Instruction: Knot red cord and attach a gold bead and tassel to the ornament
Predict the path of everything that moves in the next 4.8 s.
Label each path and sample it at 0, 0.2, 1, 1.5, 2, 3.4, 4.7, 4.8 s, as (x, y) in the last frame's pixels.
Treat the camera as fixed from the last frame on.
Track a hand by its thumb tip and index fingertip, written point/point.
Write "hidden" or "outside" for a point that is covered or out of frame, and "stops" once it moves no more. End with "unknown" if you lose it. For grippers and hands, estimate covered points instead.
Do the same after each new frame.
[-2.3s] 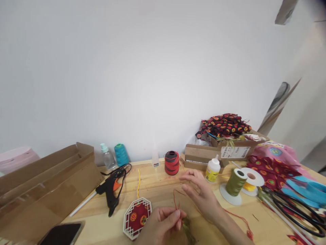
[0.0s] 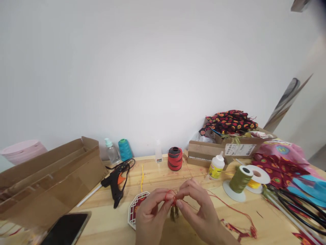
red cord: (174, 197) (176, 198) (176, 199) (178, 205) (185, 199) (186, 207) (178, 204) (179, 203)
olive green tassel: (174, 212) (176, 217) (174, 210) (171, 210) (176, 231) hidden hidden hidden
left hand: (174, 199)/(173, 200) (176, 199)/(176, 200) (172, 193)/(171, 195) (168, 193)/(166, 197) (182, 207)/(185, 201) (183, 206)/(191, 211) (181, 199)/(185, 209) (181, 199)/(184, 210)
right hand: (179, 200)/(176, 202) (180, 200)/(179, 205) (186, 222)/(186, 231) (187, 210)/(190, 214) (191, 193)/(190, 194) (191, 213)/(189, 205) (180, 211)/(176, 200) (180, 211)/(176, 200)

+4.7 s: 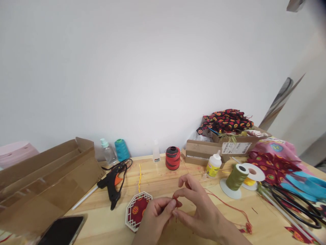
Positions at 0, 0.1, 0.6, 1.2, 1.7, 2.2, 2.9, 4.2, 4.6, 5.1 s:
red cord: (176, 204) (176, 203) (178, 207) (177, 205) (173, 194) (175, 203) (176, 203) (172, 195) (174, 197) (175, 195)
left hand: (179, 199)/(183, 208) (179, 199)/(182, 210) (178, 202)/(179, 215) (175, 199)/(178, 207) (172, 194)/(175, 197) (176, 197)/(177, 211) (176, 199)/(179, 212) (171, 193)/(173, 200) (175, 197)/(181, 199) (176, 202)/(180, 199)
right hand: (178, 211)/(174, 200) (178, 211)/(174, 200) (177, 198)/(176, 203) (178, 190)/(179, 200) (173, 198)/(172, 196) (175, 193)/(176, 199) (177, 191)/(177, 196) (177, 195)/(173, 197) (178, 196)/(178, 199) (178, 198)/(178, 201)

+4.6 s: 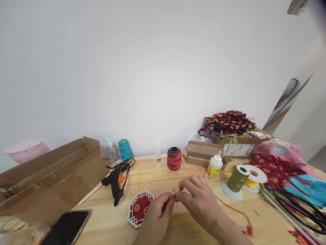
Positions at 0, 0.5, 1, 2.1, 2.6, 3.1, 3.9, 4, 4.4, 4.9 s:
olive green tassel: hidden hidden hidden hidden hidden hidden (169, 213) (169, 214) (169, 220) (171, 223)
left hand: (176, 196)/(182, 198) (177, 200)/(181, 198) (175, 196)/(181, 205) (173, 194)/(179, 199) (174, 192)/(178, 197) (174, 195)/(180, 194) (173, 192)/(180, 201) (173, 193)/(179, 204) (174, 192)/(175, 208) (177, 196)/(179, 213)
right hand: (179, 194)/(178, 197) (178, 196)/(178, 199) (177, 197)/(179, 198) (178, 203)/(180, 208) (184, 190)/(183, 191) (179, 196)/(180, 203) (172, 194)/(170, 207) (172, 195)/(171, 205) (180, 197)/(173, 193) (178, 199)/(175, 198)

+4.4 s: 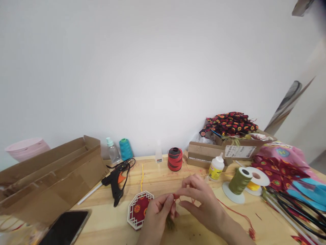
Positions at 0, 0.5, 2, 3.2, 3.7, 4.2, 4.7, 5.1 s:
red cord: (176, 196) (178, 201) (180, 201) (179, 201) (178, 200) (180, 200) (188, 204) (187, 205)
olive green tassel: (170, 222) (172, 225) (173, 225) (170, 223) (170, 212) (171, 210) (179, 196) (179, 196)
left hand: (175, 193)/(176, 210) (179, 197)/(180, 215) (182, 202)/(183, 221) (181, 200)/(179, 218) (172, 190)/(182, 211) (169, 190)/(184, 210) (177, 201)/(174, 196) (176, 200)/(176, 204)
right hand: (181, 199)/(175, 195) (179, 201)/(177, 200) (180, 203)/(178, 204) (178, 202)/(175, 202) (178, 197)/(177, 201) (180, 195)/(179, 198) (182, 188)/(181, 190) (182, 189)/(181, 190)

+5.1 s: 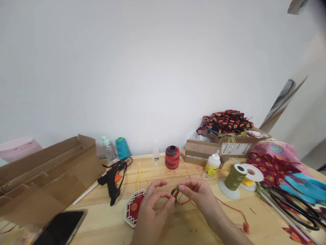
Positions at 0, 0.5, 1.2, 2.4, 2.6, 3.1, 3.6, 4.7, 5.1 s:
red cord: (184, 202) (183, 203) (184, 203) (179, 218) (179, 218) (181, 217) (181, 215) (181, 210) (189, 213)
olive green tassel: (175, 194) (174, 197) (173, 197) (170, 201) (169, 200) (167, 202) (165, 202) (169, 197) (176, 195)
left hand: (172, 197)/(172, 201) (169, 193)/(168, 197) (181, 201)/(184, 189) (176, 202)/(176, 190) (175, 200)/(177, 192) (173, 197)/(175, 197) (173, 197)/(173, 199) (173, 200)/(175, 202) (169, 208)/(162, 176)
right hand: (179, 187)/(178, 188) (176, 188)/(176, 191) (178, 187)/(175, 191) (174, 194)/(171, 195) (174, 196)/(172, 197) (179, 189)/(177, 186) (184, 195)/(182, 197) (177, 188)/(178, 195) (176, 189)/(179, 196)

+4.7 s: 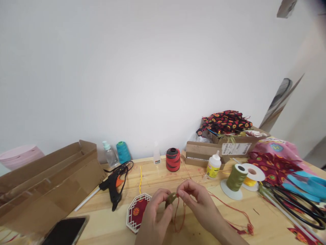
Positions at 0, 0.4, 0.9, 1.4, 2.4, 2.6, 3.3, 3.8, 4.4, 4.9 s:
red cord: (182, 212) (191, 215) (190, 218) (183, 211) (177, 205) (176, 205) (180, 207) (181, 209) (181, 209) (179, 200)
olive green tassel: (170, 199) (177, 198) (169, 209) (163, 212) hidden hidden hidden hidden hidden hidden
left hand: (174, 203)/(176, 205) (170, 211)/(162, 179) (178, 204)/(180, 191) (175, 200)/(177, 212) (175, 199)/(177, 213) (175, 197)/(180, 212) (181, 202)/(180, 223) (181, 203)/(181, 223) (182, 205)/(184, 225) (175, 199)/(178, 210)
right hand: (178, 191)/(179, 198) (177, 191)/(181, 198) (175, 196)/(177, 202) (178, 194)/(178, 201) (176, 198)/(175, 201) (174, 195)/(174, 203) (178, 206)/(175, 203) (181, 207)/(177, 205) (180, 206)/(178, 206) (180, 200)/(184, 207)

